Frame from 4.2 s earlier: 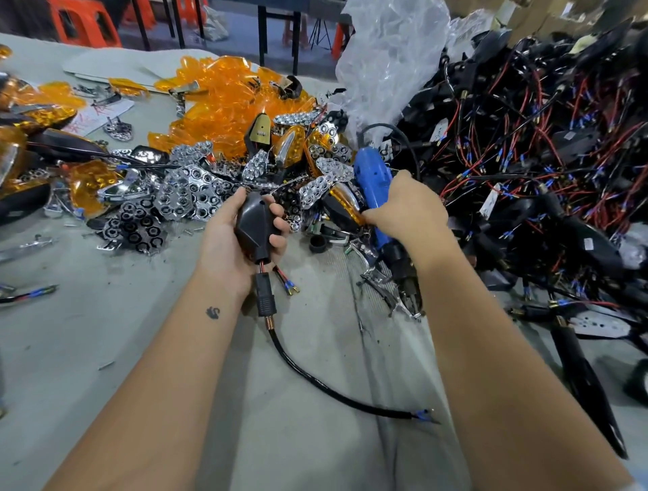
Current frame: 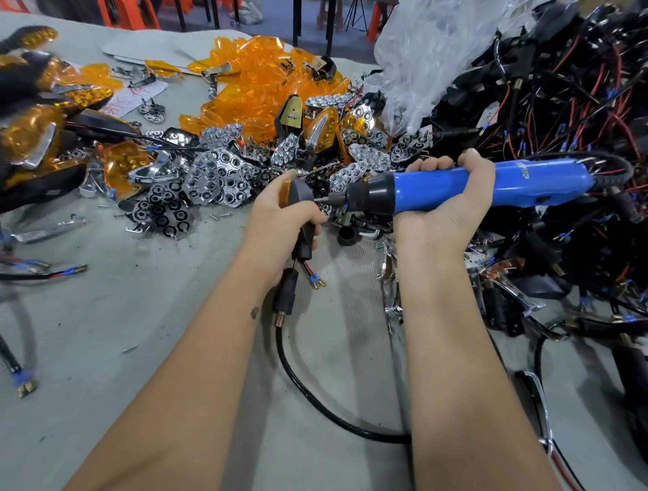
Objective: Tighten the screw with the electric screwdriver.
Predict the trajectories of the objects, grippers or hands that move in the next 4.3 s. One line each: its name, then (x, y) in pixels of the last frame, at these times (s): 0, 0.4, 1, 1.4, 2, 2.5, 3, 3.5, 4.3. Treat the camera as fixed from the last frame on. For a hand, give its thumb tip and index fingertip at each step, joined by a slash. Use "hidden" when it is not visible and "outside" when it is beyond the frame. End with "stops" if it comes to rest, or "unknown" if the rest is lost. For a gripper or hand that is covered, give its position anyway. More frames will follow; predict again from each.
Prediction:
blue electric screwdriver: hidden hidden (448, 178) (417, 193) (424, 198) stops
black turn signal with amber lens: (299, 215) (297, 209) (285, 207) (289, 205) (288, 203) (286, 200) (285, 173) (267, 199) (138, 161)
left hand: (318, 216)/(301, 173) (319, 217)/(313, 172) (269, 167)/(293, 173) (274, 171)/(302, 168) (276, 155)/(302, 155) (279, 153)/(301, 149) (255, 147)/(297, 150) (259, 161)/(292, 178) (144, 157)/(151, 165)

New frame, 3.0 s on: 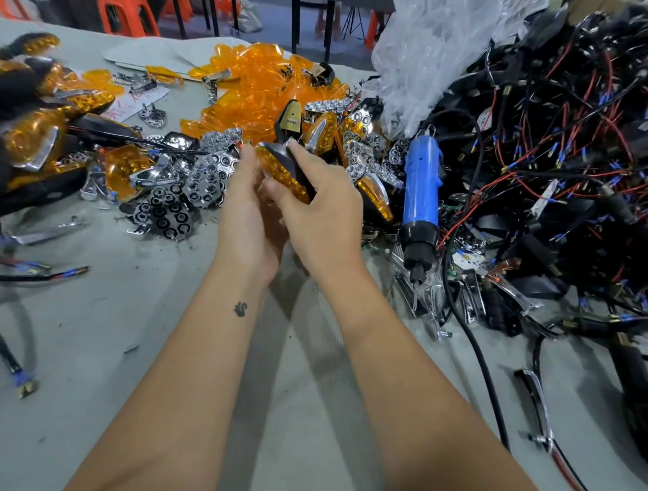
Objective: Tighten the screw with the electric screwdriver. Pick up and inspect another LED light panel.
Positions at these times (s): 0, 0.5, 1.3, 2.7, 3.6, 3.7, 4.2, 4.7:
black turn signal with amber lens: (286, 176) (266, 204) (121, 164) (45, 180) (77, 170) stops
loose amber lens: (125, 170) (125, 170) (125, 170) (125, 170) (246, 178) (236, 189) (204, 217) (204, 217)
left hand: (256, 150)/(297, 153) (260, 163)/(293, 180) (147, 159)/(154, 167) (117, 190)/(119, 186) (244, 197)/(248, 171) (237, 195)/(238, 180) (354, 218)/(364, 204) (341, 221)/(365, 221)
right hand: (268, 180)/(291, 143) (248, 229)/(274, 167) (163, 208)/(148, 198) (259, 231)/(240, 230) (291, 216)/(270, 213) (302, 214)/(283, 209) (401, 179)/(386, 173) (498, 229)/(552, 193)

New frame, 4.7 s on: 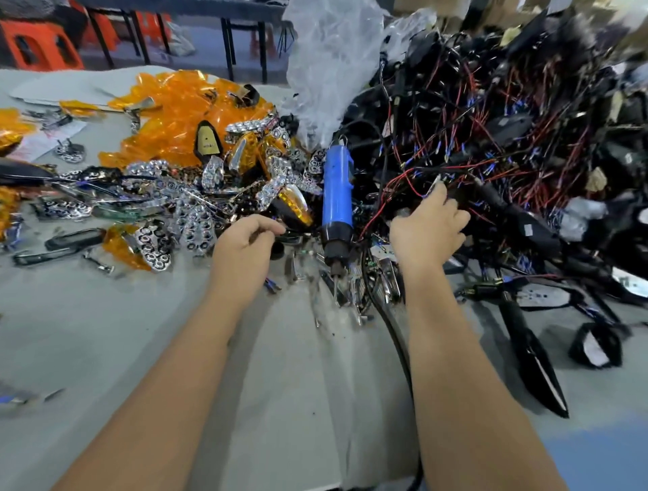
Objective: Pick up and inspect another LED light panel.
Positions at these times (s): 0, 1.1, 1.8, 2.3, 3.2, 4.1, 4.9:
black LED light housing with cable: hidden (203, 191) (216, 196) (239, 198) (242, 199) (239, 200) (171, 188)
left hand: (265, 230)/(284, 228) (204, 193)/(200, 171) (217, 199)/(225, 183) (253, 220)/(237, 177) (235, 203)/(238, 195) (233, 208)/(229, 182) (177, 194)/(188, 205)
right hand: (407, 219)/(444, 183) (220, 222)/(216, 197) (238, 215)/(233, 205) (249, 205)/(250, 204) (248, 197)/(241, 188) (247, 201)/(255, 191) (273, 185)/(266, 205)

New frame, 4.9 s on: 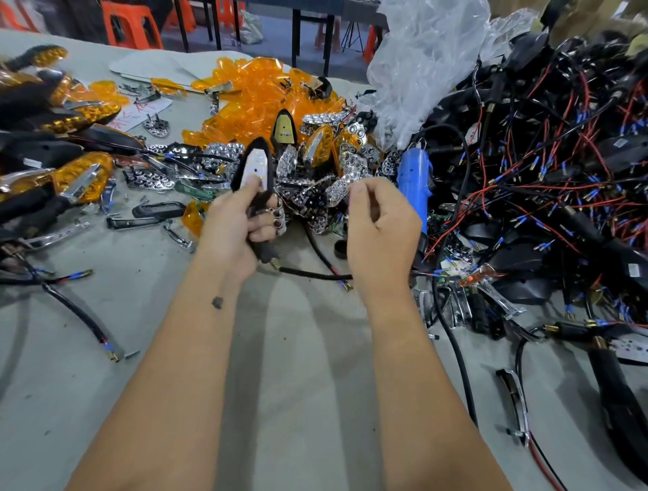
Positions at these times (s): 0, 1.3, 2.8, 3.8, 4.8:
black LED light housing with cable: (254, 174) (279, 187) (305, 218) (320, 213) (382, 182)
chrome reflector panel: (344, 188) (325, 195) (328, 208) (328, 208) (386, 180)
left hand: (258, 181)/(267, 193) (278, 189)/(285, 193) (316, 202)/(316, 217) (324, 196)/(337, 193) (288, 232)/(307, 225)
right hand: (359, 184)/(348, 204) (330, 213)/(332, 194) (328, 194)/(350, 185) (340, 185)/(335, 212) (403, 177)/(387, 183)

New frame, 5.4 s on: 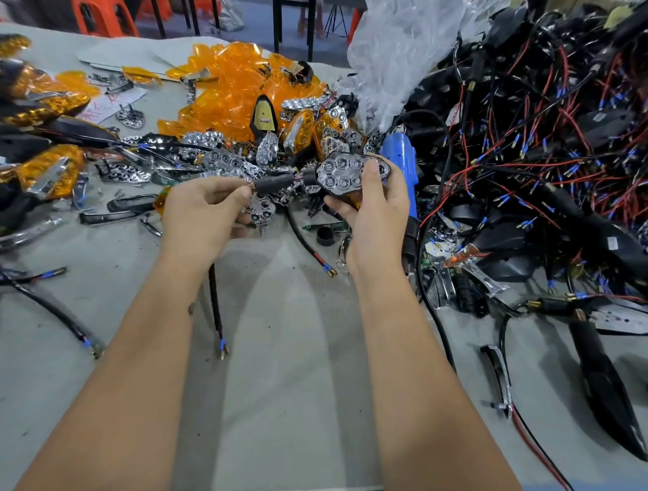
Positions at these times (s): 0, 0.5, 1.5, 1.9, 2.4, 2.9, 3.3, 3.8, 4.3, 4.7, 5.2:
left hand: (243, 187)/(247, 178) (260, 196)/(263, 206) (277, 198)/(282, 191) (252, 207)/(263, 190) (246, 189)/(253, 199) (236, 180)/(242, 206) (243, 201)/(249, 206) (255, 204)/(260, 215) (283, 209)/(279, 187) (260, 183)/(267, 222) (273, 202)/(261, 212)
right hand: (370, 166)/(360, 160) (368, 172)/(359, 166) (358, 170)/(346, 167) (377, 168)/(366, 163) (385, 170)/(365, 161) (373, 168)/(355, 161) (377, 168)/(364, 159) (381, 167)/(371, 156) (379, 168)/(368, 157) (379, 167)/(368, 156) (388, 170)/(373, 159)

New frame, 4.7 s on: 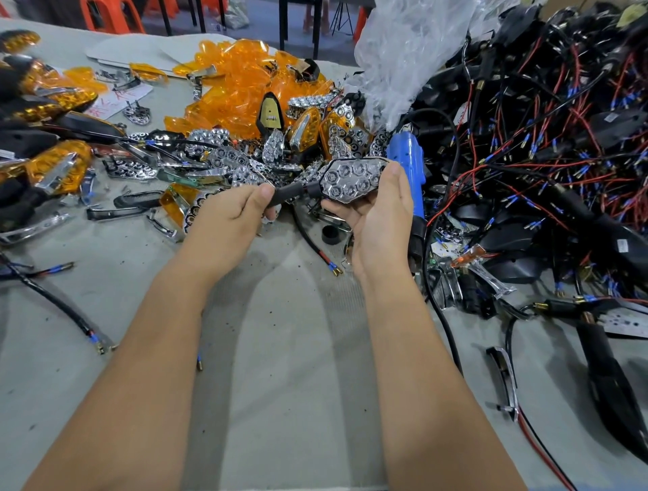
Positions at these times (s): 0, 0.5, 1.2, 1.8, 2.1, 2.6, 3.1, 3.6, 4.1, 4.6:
black LED light housing with cable: (350, 180) (358, 179) (365, 177) (375, 178) (367, 176) (364, 172) (361, 175) (352, 174) (347, 172) (359, 175)
chrome reflector panel: (352, 179) (360, 178) (368, 175) (377, 177) (370, 175) (367, 170) (364, 174) (354, 173) (349, 170) (361, 173)
left hand: (266, 181)/(273, 220) (279, 200)/(267, 210) (278, 217)/(284, 202) (257, 195)/(269, 190) (247, 198)/(264, 205) (262, 197)/(264, 201) (259, 188)/(267, 199) (247, 181)/(254, 201) (250, 192)/(255, 192) (261, 208)/(268, 213)
right hand: (386, 166)/(375, 155) (395, 169)/(380, 158) (345, 170)/(374, 154) (404, 171)/(396, 161) (364, 174)/(383, 162) (344, 186)/(378, 157) (396, 166)/(371, 155) (355, 174)/(356, 153) (341, 167)/(352, 152) (358, 169)/(365, 157)

